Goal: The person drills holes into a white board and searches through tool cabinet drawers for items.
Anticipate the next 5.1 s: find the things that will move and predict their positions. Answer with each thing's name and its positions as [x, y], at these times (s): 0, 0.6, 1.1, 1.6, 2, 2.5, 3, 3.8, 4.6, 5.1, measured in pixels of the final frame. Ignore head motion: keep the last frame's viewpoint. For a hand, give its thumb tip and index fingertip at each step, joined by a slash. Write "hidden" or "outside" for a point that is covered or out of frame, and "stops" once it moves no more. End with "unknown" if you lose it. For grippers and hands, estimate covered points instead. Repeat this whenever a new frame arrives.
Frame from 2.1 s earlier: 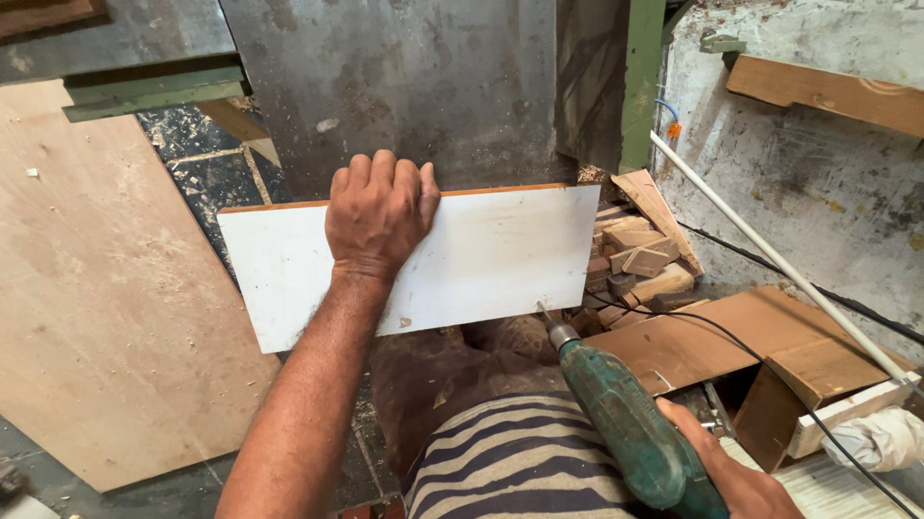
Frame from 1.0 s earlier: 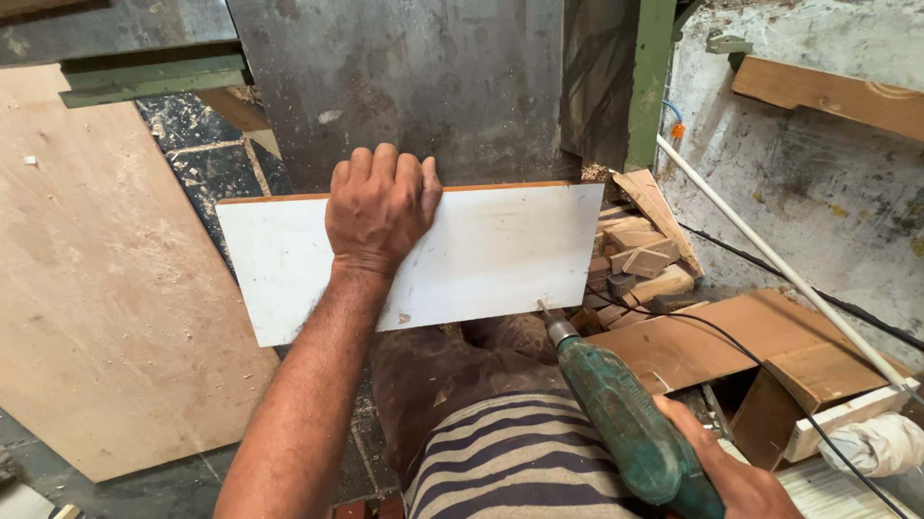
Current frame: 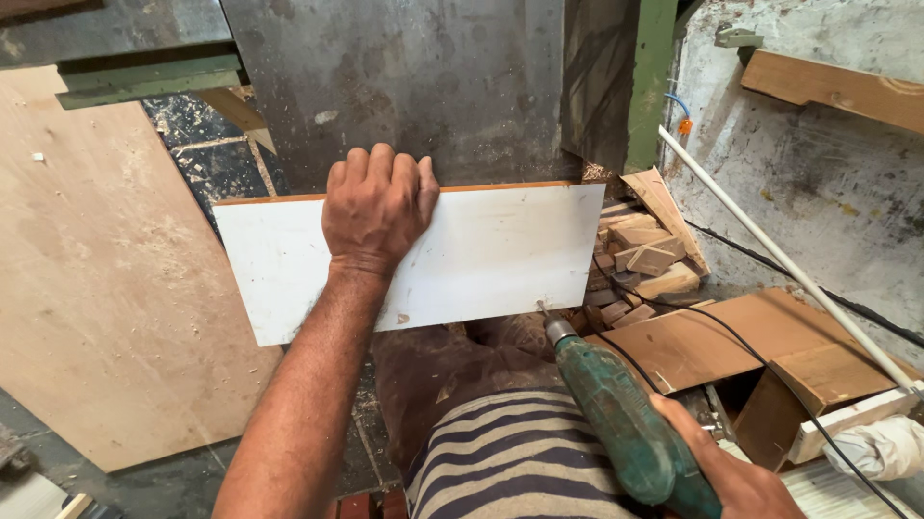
green electric drill: [622, 421] [607, 389] [640, 429] [599, 468] [531, 454] [526, 453] [524, 452] [518, 450] stops
thin metal drill bit: [544, 310] [546, 315] [547, 319] [503, 350] [447, 338] [444, 337] [446, 338] [436, 337] stops
left hand: [423, 160]/[398, 191] [421, 163]/[401, 190] [421, 160]/[399, 186] [410, 161]/[388, 182] [251, 218]/[186, 191] [291, 250]/[284, 237] [405, 214]/[352, 153] [420, 214]/[383, 159] stops
right hand: [658, 494]/[666, 389] [647, 475]/[651, 370] [684, 510]/[681, 420] outside/[642, 462] outside/[571, 441] outside/[561, 444] outside/[563, 441] outside/[557, 438] outside/[554, 430] outside/[554, 427]

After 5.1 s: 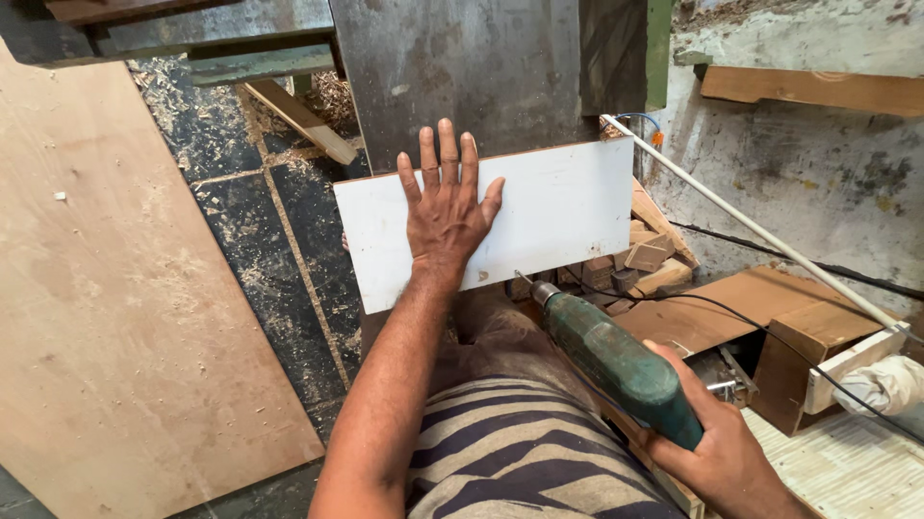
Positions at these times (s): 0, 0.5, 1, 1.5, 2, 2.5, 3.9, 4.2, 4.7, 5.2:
white laminated board: [488, 221] [490, 219] [486, 223] [485, 220] [484, 219] [483, 212] [485, 217] [493, 222] [502, 229] [518, 219]
green electric drill: [618, 362] [610, 361] [607, 375] [610, 371] [612, 369] [610, 361] [613, 349] [691, 408] [631, 405] [610, 392]
thin metal drill bit: [524, 278] [527, 276] [524, 277] [521, 275] [522, 278] [520, 276] [521, 271] [548, 310] [530, 319] [506, 311]
left hand: [499, 183]/[465, 138] [500, 182]/[468, 136] [499, 182]/[468, 133] [499, 184]/[467, 137] [499, 183]/[466, 134] [497, 182]/[463, 132] [494, 180]/[459, 133] [498, 188]/[462, 138] [406, 218]/[325, 189] [448, 211]/[370, 169]
right hand: [638, 433]/[650, 340] [643, 447]/[649, 342] [644, 441]/[645, 349] [665, 406]/[645, 342] [661, 410]/[646, 338] [669, 399]/[646, 331] [660, 408]/[643, 315] [745, 446]/[721, 379] [672, 484]/[669, 387] [648, 477]/[651, 390]

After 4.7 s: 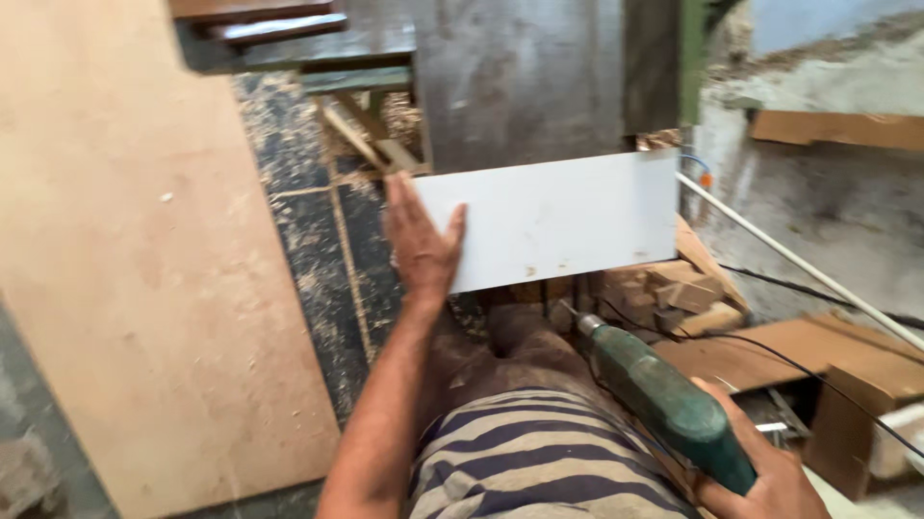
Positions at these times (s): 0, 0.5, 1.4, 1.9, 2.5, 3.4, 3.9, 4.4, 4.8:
white laminated board: [549, 221] [548, 220] [563, 220] [552, 201] [544, 197] [539, 187] [525, 168] [509, 161] [495, 150]
green electric drill: [664, 396] [644, 384] [609, 371] [605, 363] [602, 364] [604, 379] [601, 388] [604, 381] [606, 376]
thin metal drill bit: [569, 308] [545, 302] [523, 287] [520, 280] [513, 282] [520, 285] stops
left hand: [464, 205]/[399, 171] [500, 203]/[438, 160] [531, 201]/[506, 155] [528, 196]/[502, 152] [523, 198]/[496, 154] [528, 199]/[499, 157] [526, 199]/[497, 156] [522, 202]/[491, 165] [520, 200]/[488, 162]
right hand: [704, 475]/[703, 380] [679, 469]/[685, 385] [627, 444]/[639, 355] [627, 438]/[637, 344] [624, 444]/[633, 345] [626, 466]/[631, 350] [642, 466]/[640, 366] [643, 439]/[640, 356] [664, 413]/[637, 351]

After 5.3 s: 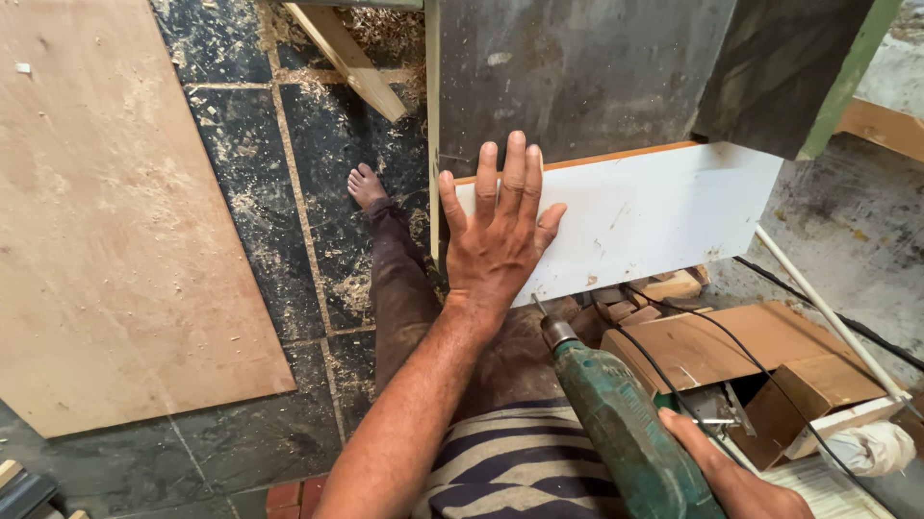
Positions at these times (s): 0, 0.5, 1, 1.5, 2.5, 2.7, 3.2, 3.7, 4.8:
white laminated board: [612, 226] [605, 212] [604, 207] [700, 345] outside stops
green electric drill: [628, 430] [625, 419] [608, 396] [657, 458] outside outside outside outside outside
thin metal drill bit: [540, 306] [538, 303] hidden hidden [633, 414] [641, 429] [679, 499] [646, 502] [627, 493]
left hand: [562, 208]/[533, 150] [561, 207]/[530, 149] [569, 215]/[540, 155] [571, 220]/[552, 156] [652, 471]/[634, 489] outside outside outside outside
right hand: [683, 490]/[674, 408] [679, 478]/[667, 399] [657, 463]/[647, 388] outside/[695, 433] outside outside outside outside outside

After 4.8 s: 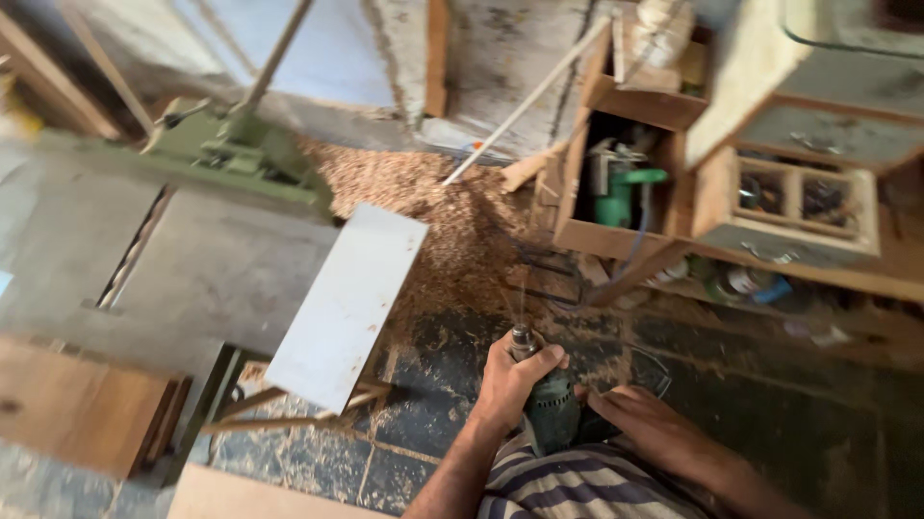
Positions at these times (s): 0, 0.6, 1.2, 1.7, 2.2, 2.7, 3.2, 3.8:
green electric drill: [552, 408] [599, 380] [657, 317] [646, 297] [671, 280] [684, 246] [680, 236] [689, 236]
thin metal drill bit: [521, 306] [604, 274] hidden hidden hidden [783, 124] stops
small wooden-handled tool: hidden [785, 172] [785, 172] [785, 172] [785, 172] [785, 172] [785, 172] [799, 138]
left hand: [557, 350]/[553, 352] [621, 326]/[612, 329] [662, 278]/[649, 280] [650, 262]/[648, 262] [662, 251]/[657, 255] [668, 223]/[660, 226] [666, 219]/[657, 218] [668, 214]/[660, 217]
right hand: [615, 437]/[576, 385] [651, 416]/[621, 372] [676, 299]/[662, 288] [654, 223]/[628, 223] [721, 167]/[703, 181] [796, 188]/[795, 188] [812, 193]/[812, 198] [770, 214]/[781, 201]

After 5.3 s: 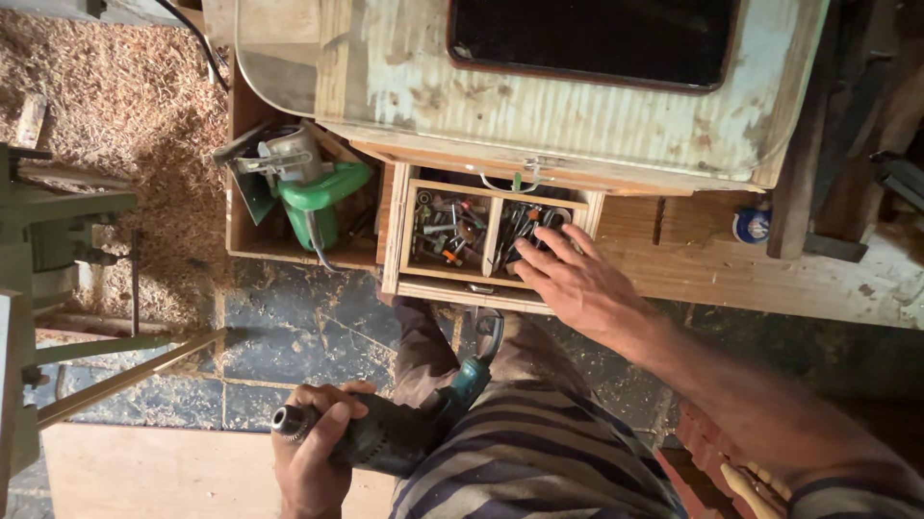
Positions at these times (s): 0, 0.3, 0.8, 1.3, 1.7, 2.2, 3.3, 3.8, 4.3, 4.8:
green electric drill: [383, 434] [382, 432] [389, 431] [389, 428] [393, 425] [390, 423] [398, 427] [392, 426] [394, 425] [398, 419]
small wooden-handled tool: hidden hidden hidden [542, 258] [543, 250] [565, 224] [520, 255] [511, 262] stops
left hand: [340, 411]/[333, 415] [341, 410]/[335, 413] [350, 406]/[343, 413] [349, 409]/[347, 409] [358, 406]/[351, 406] [354, 403]/[350, 405] [366, 410]/[360, 411] [362, 407]/[359, 404] [366, 407]/[361, 408] [368, 401]/[363, 403]
right hand: [546, 284]/[521, 264] [535, 282]/[523, 263] [537, 274]/[532, 245] [602, 228]/[602, 210] [556, 258]/[567, 236] [586, 223]/[597, 208] [557, 263]/[556, 247] [551, 243]/[531, 218] [545, 250]/[536, 233] [575, 236]/[561, 208]

